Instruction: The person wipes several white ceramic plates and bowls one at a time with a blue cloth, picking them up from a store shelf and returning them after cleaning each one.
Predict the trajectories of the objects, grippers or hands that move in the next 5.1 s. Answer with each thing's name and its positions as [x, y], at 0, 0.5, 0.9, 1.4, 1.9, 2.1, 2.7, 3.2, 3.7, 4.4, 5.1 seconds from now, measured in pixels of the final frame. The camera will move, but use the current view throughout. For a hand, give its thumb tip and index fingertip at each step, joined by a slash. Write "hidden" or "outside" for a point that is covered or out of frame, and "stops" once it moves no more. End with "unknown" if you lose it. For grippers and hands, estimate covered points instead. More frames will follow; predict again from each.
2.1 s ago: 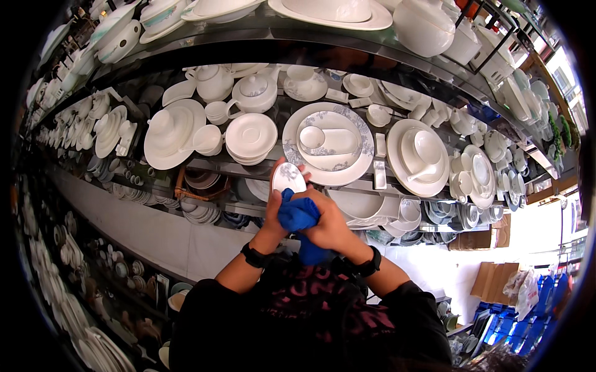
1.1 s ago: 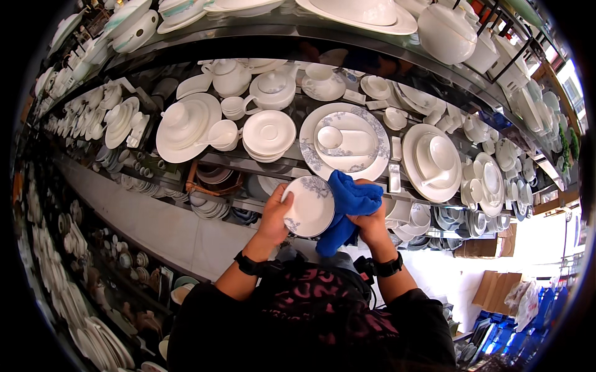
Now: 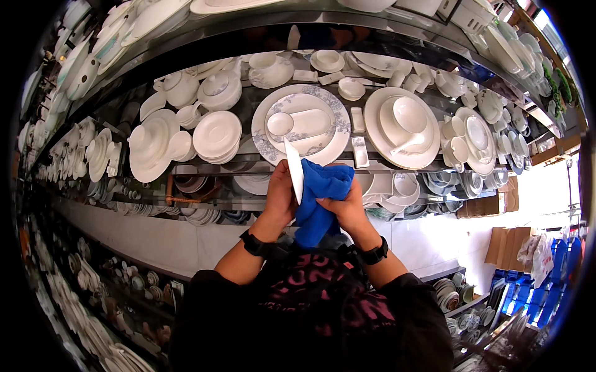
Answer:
blue cloth: [320, 193] [410, 185] [421, 161] [415, 160] [418, 160] [409, 162] [304, 153] [313, 181] [307, 194] [325, 197] [336, 194]
small floral saucer: [294, 171] [387, 124] [410, 112] [404, 115] [409, 114] stops
small white bowl: [279, 124] [279, 124] [279, 124] [279, 124] [279, 124] [279, 124] [283, 123] [283, 169] [290, 185] [296, 184] [310, 177]
left hand: [297, 167]/[299, 165] [368, 114]/[364, 118] [395, 103]/[389, 107] [388, 111]/[375, 111] [388, 111]/[373, 113] [333, 127]/[324, 122] [286, 133]/[271, 107] [290, 185]/[294, 145] [295, 209]/[306, 166] [296, 180]/[297, 172] [317, 168]/[327, 169]
right hand: [318, 196]/[327, 169] [416, 191]/[419, 145] [427, 163]/[428, 129] [418, 160]/[420, 129] [421, 160]/[427, 131] [414, 169]/[409, 127] [303, 142]/[300, 131] [311, 173]/[311, 151] [305, 198]/[303, 167] [320, 203]/[324, 178] [330, 203]/[339, 180]

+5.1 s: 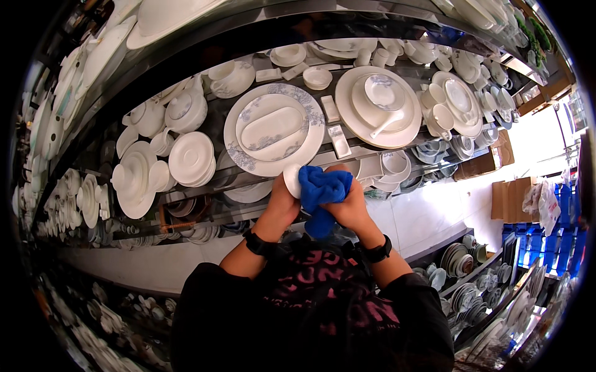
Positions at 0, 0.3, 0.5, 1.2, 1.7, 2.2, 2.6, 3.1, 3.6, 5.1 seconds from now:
blue cloth: [322, 193] [352, 181] [369, 191] [385, 193] [367, 196] [347, 198] [303, 160] [264, 186] [258, 209] [274, 206]
small white bowl: [292, 180] [320, 164] [363, 102] [381, 93] [386, 91] stops
oval white dish: [271, 128] [271, 128] [271, 128] [271, 128] [273, 127] [276, 130] [286, 172] [257, 178] [241, 174] [245, 193]
left hand: [298, 169]/[309, 167] [316, 157]/[313, 150] [350, 99]/[350, 93] [364, 86]/[364, 81] [268, 150]/[255, 116] [269, 139]/[260, 123] [280, 196]/[284, 153] [244, 192]/[254, 160] [229, 177]/[245, 153] [228, 183]/[255, 165]
right hand: [318, 202]/[322, 177] [346, 187]/[357, 166] [365, 197]/[374, 175] [382, 201]/[388, 180] unknown

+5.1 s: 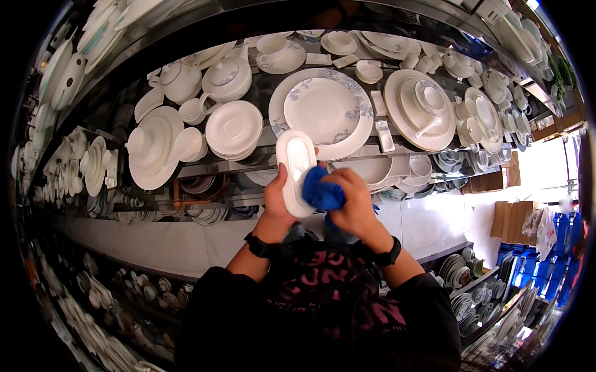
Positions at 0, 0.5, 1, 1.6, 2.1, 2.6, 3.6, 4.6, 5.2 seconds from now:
blue cloth: [322, 191] [311, 191] [342, 212] [405, 194] [428, 183] [428, 181] [383, 160] [316, 129] [306, 135]
oval white dish: [297, 173] [309, 186] [301, 177] [430, 104] [444, 95] [441, 96] [435, 95] stops
medium floral plate: [321, 111] [321, 111] [321, 111] [321, 111] [321, 111] [321, 111] [317, 112] [323, 112] [325, 125]
left hand: [277, 160]/[304, 146] [285, 176]/[318, 166] [288, 160]/[316, 154] [414, 124]/[420, 85] [431, 109]/[439, 80] [429, 113]/[435, 81] [300, 129]/[275, 110] [320, 158]/[305, 123] [316, 180]/[308, 132]
right hand: [332, 201]/[325, 181] [320, 202]/[312, 180] [337, 222]/[343, 199] [402, 200]/[407, 178] [426, 190]/[427, 171] [425, 187]/[426, 167] [380, 158]/[382, 139] [327, 153]/[322, 126] [318, 155]/[312, 126]

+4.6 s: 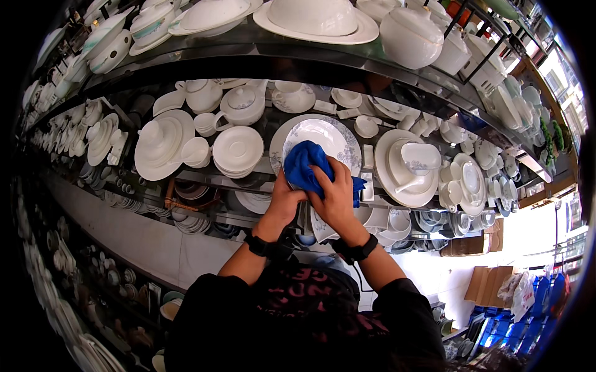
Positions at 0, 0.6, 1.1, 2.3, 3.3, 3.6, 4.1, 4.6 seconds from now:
blue cloth: [307, 167] [298, 170] [331, 171] [343, 178] [320, 187] [333, 217] [327, 255] [378, 235]
medium floral plate: [319, 154] [317, 166] [311, 180] [300, 207] [298, 186] [324, 193] [336, 210] [331, 218]
left hand: [306, 194]/[300, 160] [297, 211]/[301, 168] [290, 219]/[291, 182] [273, 219]/[298, 205] [291, 210]/[297, 196] [314, 227]/[325, 201] [302, 231]/[308, 202] [308, 221]/[312, 194]
right hand: [312, 190]/[313, 166] [304, 189]/[304, 164] [340, 189]/[337, 169] [345, 176]/[339, 158] [322, 195]/[330, 178] [344, 194]/[328, 189] [342, 204]/[327, 195] [373, 228]/[377, 206]

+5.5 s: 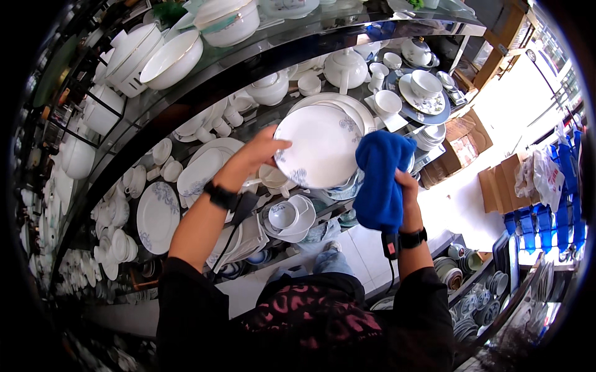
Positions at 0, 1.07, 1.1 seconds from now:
blue cloth: [381, 177] [368, 140] [367, 139]
medium floral plate: [318, 146] [321, 125] [321, 125]
left hand: [292, 145]/[294, 136] [309, 120]/[297, 120] [308, 120]/[295, 118]
right hand: [395, 169]/[376, 157] [374, 126]/[364, 125] [374, 126]/[364, 125]

